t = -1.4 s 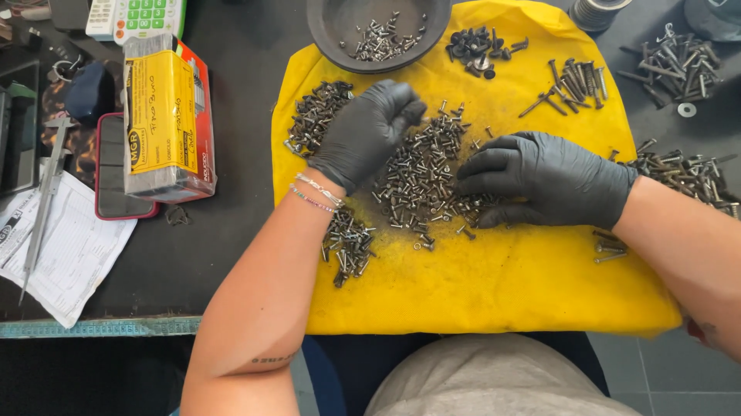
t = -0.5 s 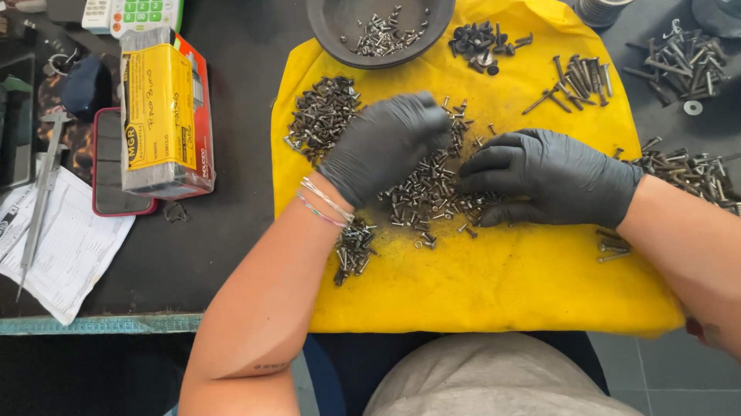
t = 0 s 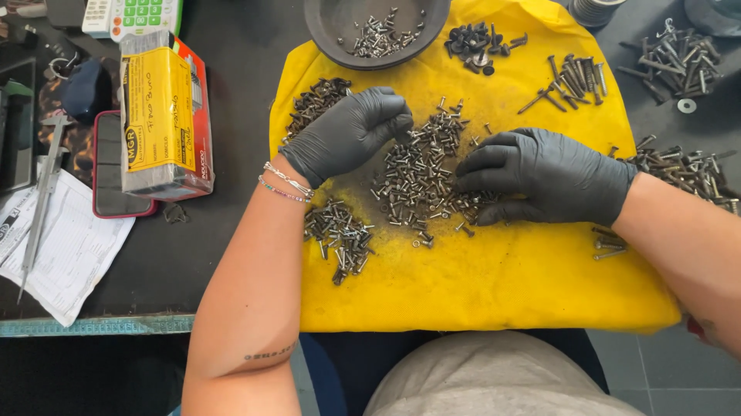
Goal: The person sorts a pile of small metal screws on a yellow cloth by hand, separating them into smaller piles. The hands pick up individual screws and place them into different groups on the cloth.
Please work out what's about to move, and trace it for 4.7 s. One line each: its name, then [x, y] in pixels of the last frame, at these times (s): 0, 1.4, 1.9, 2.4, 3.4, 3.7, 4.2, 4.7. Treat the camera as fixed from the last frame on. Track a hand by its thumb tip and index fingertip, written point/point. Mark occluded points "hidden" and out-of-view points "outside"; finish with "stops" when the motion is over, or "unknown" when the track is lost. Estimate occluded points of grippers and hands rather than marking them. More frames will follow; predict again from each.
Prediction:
left hand: [413, 121]/[406, 140] [399, 152]/[389, 135] [403, 149]/[393, 138] [410, 138]/[403, 123] [415, 108]/[431, 85] [413, 110]/[426, 87] [427, 149]/[434, 132] [428, 145]/[430, 140]
right hand: [479, 224]/[454, 190] [627, 249]/[623, 194] unknown

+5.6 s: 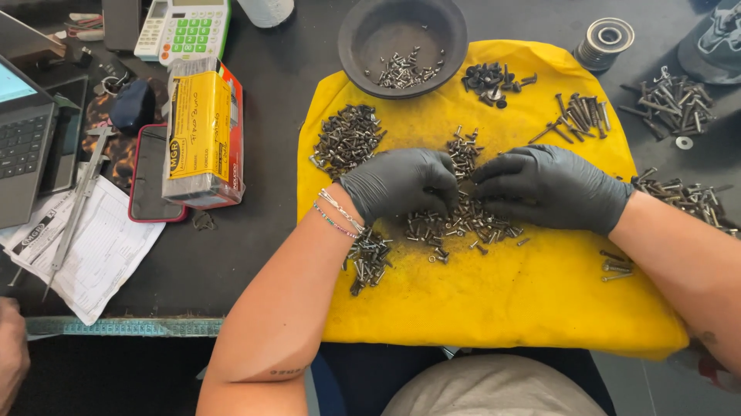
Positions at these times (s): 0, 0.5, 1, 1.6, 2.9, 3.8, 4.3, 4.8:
left hand: [442, 212]/[448, 209] [429, 166]/[426, 168] [407, 162]/[413, 158] [405, 159]/[407, 158] [404, 169]/[417, 164] [372, 138]/[372, 134] [383, 180]/[396, 169] [400, 202]/[414, 189]

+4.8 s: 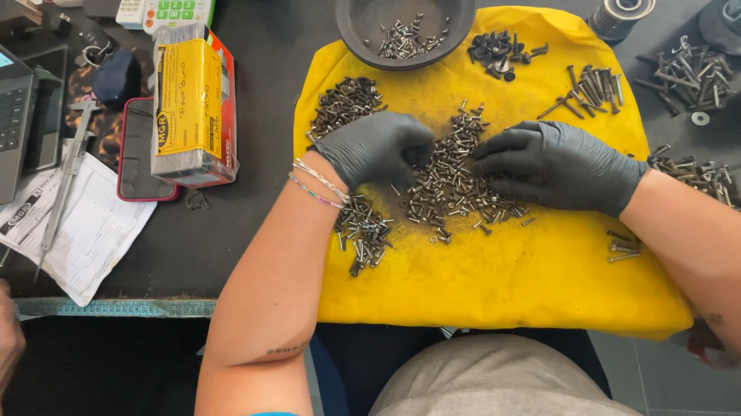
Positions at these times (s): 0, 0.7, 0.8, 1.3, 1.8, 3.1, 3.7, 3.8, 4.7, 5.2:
left hand: [401, 181]/[417, 167] [402, 193]/[421, 194] [405, 192]/[423, 194] [408, 205]/[421, 202] [417, 191]/[420, 186] [463, 226]/[472, 222] [371, 93]/[371, 83] [372, 93]/[369, 85] [465, 154]/[476, 121] [461, 148]/[465, 147]
right hand: [491, 190]/[471, 169] [489, 191]/[470, 169] [489, 192]/[470, 168] [490, 190]/[468, 169] [490, 191]/[470, 169] [485, 196]/[475, 178] [491, 199]/[476, 181] [499, 203]/[484, 186] [498, 165]/[498, 150] [512, 167]/[520, 153]

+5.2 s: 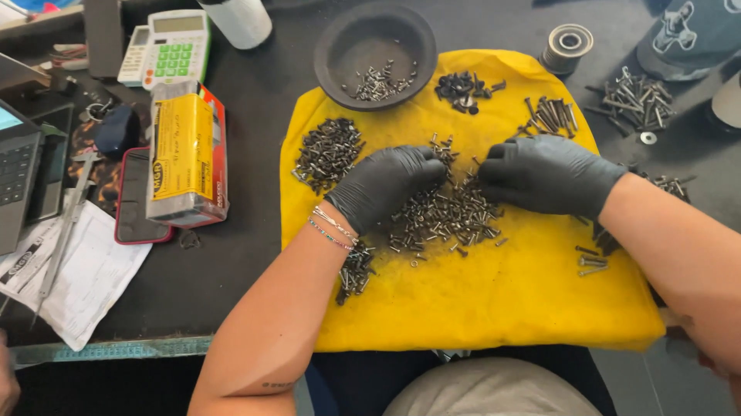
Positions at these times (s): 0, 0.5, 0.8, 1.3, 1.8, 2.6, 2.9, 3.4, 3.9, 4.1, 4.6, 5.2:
small dark screw: hidden hidden hidden hidden hidden hidden hidden hidden hidden [465, 157] [449, 142] [353, 130]
left hand: [434, 182]/[437, 181] [453, 198]/[448, 191] [446, 182]/[441, 180] [461, 226]/[460, 204] [421, 173]/[419, 168] [426, 188]/[431, 164] [440, 185]/[432, 177] [440, 179]/[425, 175] [444, 159]/[443, 162] [460, 156]/[482, 167] [441, 143]/[470, 156] [336, 135]/[354, 127]
right hand: [483, 196]/[490, 183] [481, 205]/[479, 193] [478, 203]/[482, 188] [479, 214]/[488, 195] [474, 238]/[459, 200] [470, 226]/[460, 217] [467, 218]/[470, 205] [459, 231]/[469, 217] [464, 205]/[471, 189] [468, 187]/[472, 172] [490, 143]/[492, 142] [479, 163]/[482, 164]

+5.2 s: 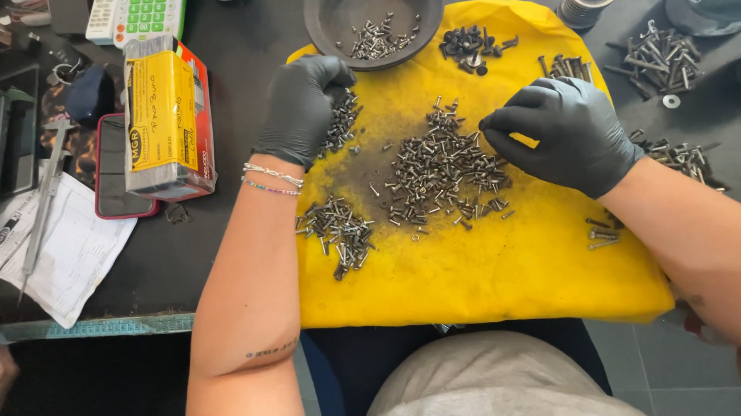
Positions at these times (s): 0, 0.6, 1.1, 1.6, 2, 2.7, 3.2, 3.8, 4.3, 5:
left hand: [329, 96]/[350, 87] [308, 109]/[336, 100] [341, 92]/[334, 102] [382, 142]/[380, 144] [416, 150]/[426, 111] [424, 158]/[423, 154] [428, 140]/[430, 133] [419, 135]/[415, 130] [423, 137]/[434, 142] [393, 141]/[406, 130]
right hand: [486, 127]/[490, 128] [478, 133]/[484, 131] [484, 131]/[483, 124] [476, 155]/[459, 141] [469, 169]/[439, 138] [473, 188]/[453, 163] [473, 196]/[450, 157] [480, 186]/[486, 164] [468, 190]/[456, 153] [480, 193]/[468, 171]

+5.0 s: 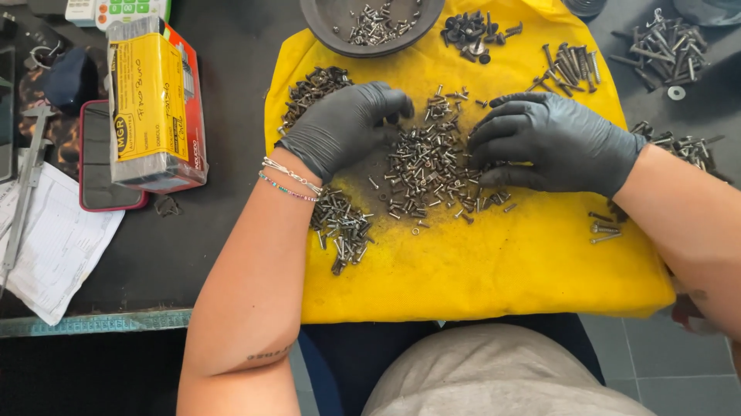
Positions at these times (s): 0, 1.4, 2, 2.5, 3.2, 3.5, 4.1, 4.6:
small dark screw: hidden hidden hidden hidden hidden [483, 141] [482, 141] [359, 98]
left hand: [394, 132]/[408, 120] [437, 144]/[442, 138] [436, 149]/[434, 143] [429, 122]/[425, 131] [440, 141]/[426, 132] [458, 148]/[452, 129] [488, 151]/[477, 147] [358, 99]/[332, 130]
right hand: [484, 186]/[472, 163] [496, 168]/[480, 151] [493, 175]/[479, 151] [499, 138]/[490, 129] [503, 157]/[493, 147] [495, 143]/[487, 133] [486, 150]/[483, 131] [495, 127]/[488, 121]

